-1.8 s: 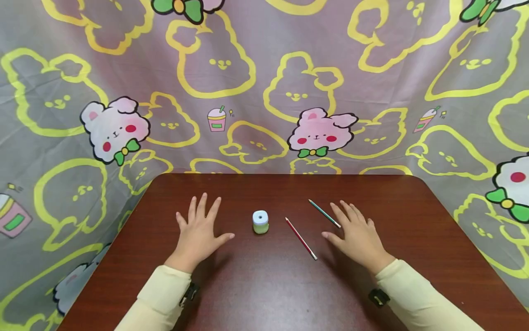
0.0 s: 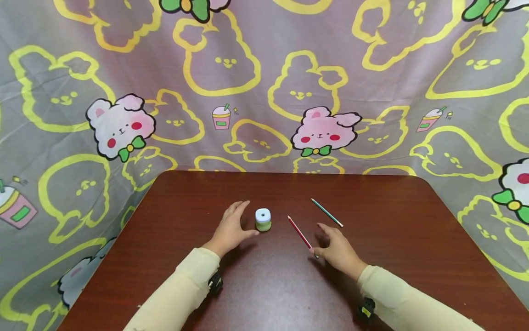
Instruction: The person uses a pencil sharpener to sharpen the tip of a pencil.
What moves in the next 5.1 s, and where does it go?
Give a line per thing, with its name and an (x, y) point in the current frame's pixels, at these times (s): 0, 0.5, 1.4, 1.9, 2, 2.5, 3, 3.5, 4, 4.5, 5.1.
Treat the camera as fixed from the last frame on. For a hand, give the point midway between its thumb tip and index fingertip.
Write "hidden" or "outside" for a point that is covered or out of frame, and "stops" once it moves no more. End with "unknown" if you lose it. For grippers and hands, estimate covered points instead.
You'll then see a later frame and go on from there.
red striped pencil: (303, 236) (303, 236) (303, 236) (303, 236) (304, 236) (303, 235) (303, 234) (306, 228) (305, 223) (305, 221) (301, 224)
left hand: (254, 217) (258, 217) (261, 218) (264, 221) (264, 222) (264, 222) (262, 220) (261, 217) (260, 218) (260, 221) (264, 223)
right hand: (315, 238) (311, 246) (310, 249) (309, 249) (309, 249) (311, 249) (313, 247) (319, 237) (320, 231) stops

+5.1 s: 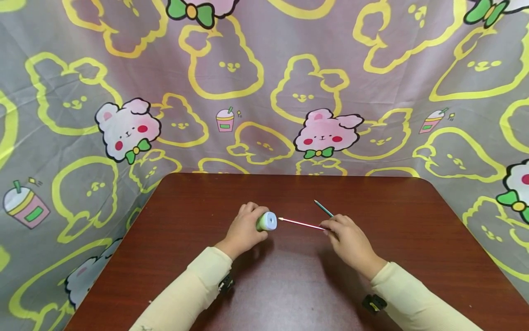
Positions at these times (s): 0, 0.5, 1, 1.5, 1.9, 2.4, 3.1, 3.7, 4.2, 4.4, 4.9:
red striped pencil: (304, 224) (302, 228) (300, 230) (302, 230) (302, 229) (301, 229) (299, 224) (298, 228) (298, 224) (298, 224) (299, 234)
left hand: (267, 224) (269, 227) (272, 230) (274, 230) (276, 230) (275, 230) (271, 228) (271, 230) (271, 228) (270, 227) (272, 232)
right hand: (323, 230) (319, 232) (318, 233) (319, 231) (319, 230) (315, 230) (317, 223) (316, 228) (313, 224) (315, 224) (314, 242)

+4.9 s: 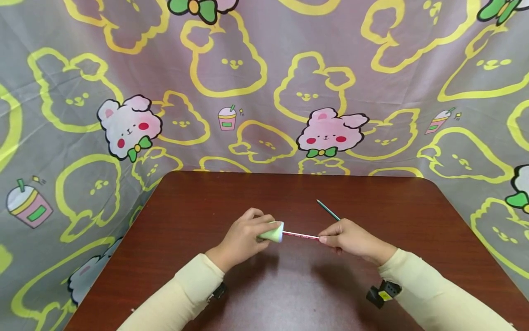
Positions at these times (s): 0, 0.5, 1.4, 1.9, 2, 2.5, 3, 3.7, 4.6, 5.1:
red striped pencil: (302, 235) (296, 224) (300, 239) (298, 231) (298, 233) (300, 239) (297, 228) (299, 238) stops
right hand: (317, 244) (316, 227) (322, 250) (317, 230) (318, 232) (318, 250) (313, 229) (318, 246) (322, 233) (323, 249)

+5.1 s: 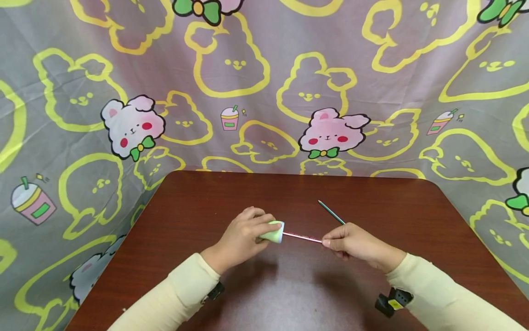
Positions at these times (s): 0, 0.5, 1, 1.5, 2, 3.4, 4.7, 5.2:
right hand: (324, 248) (318, 227) (322, 231) (321, 253) (318, 235) (317, 236) (322, 253) (321, 230)

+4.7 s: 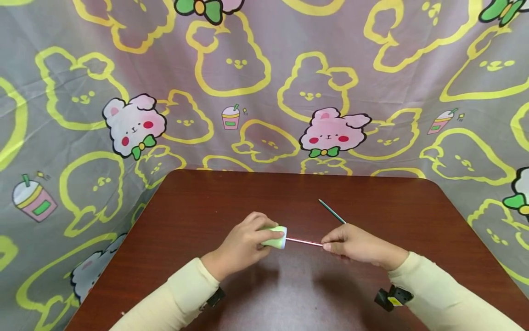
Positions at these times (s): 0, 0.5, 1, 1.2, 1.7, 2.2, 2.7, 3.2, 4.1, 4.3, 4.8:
red striped pencil: (305, 242) (304, 230) (305, 232) (303, 234) (302, 237) (303, 231) (304, 231) (304, 236) (307, 231) (307, 233) (306, 241)
right hand: (322, 252) (322, 229) (325, 230) (322, 234) (318, 244) (319, 227) (324, 231) (323, 244) (329, 230) (328, 233) (325, 250)

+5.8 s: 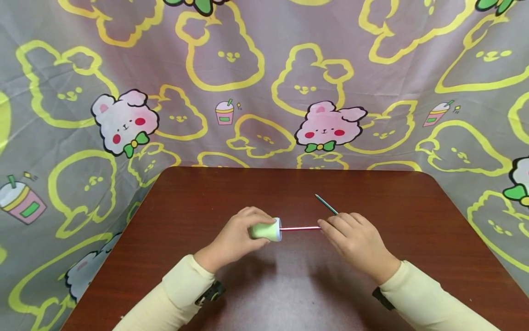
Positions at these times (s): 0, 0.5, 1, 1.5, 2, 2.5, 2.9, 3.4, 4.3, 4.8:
right hand: (322, 226) (316, 244) (315, 232) (321, 225) (318, 234) (317, 233) (316, 223) (322, 229) (317, 225) (321, 223)

